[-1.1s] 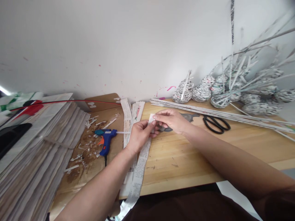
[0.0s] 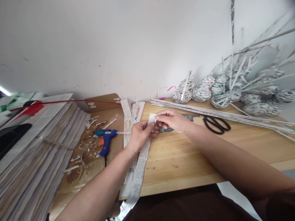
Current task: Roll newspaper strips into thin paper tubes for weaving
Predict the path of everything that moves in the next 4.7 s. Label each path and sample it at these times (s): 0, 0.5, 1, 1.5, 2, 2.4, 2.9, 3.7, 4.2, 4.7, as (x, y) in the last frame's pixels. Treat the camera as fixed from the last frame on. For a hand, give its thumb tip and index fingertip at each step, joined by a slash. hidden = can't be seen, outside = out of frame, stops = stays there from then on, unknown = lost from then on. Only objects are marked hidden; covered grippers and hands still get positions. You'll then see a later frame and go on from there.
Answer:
left hand: (157, 122)/(158, 125) (158, 124)/(159, 125) (159, 124)/(160, 126) (160, 125)/(161, 127) (159, 125)/(161, 130) (160, 124)/(162, 129) (159, 125)/(163, 130) (161, 126)/(165, 129) (162, 126)/(165, 129) (163, 128)/(166, 130)

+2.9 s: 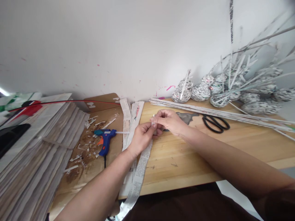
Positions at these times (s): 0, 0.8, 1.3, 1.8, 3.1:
left hand: (159, 124)/(162, 129) (160, 125)/(164, 128) (161, 126)/(165, 129) (162, 127)/(165, 130) (166, 132)/(168, 138)
right hand: (150, 119)/(156, 120) (150, 120)/(155, 124) (151, 120)/(156, 124) (152, 118)/(158, 121) (160, 105)/(158, 110)

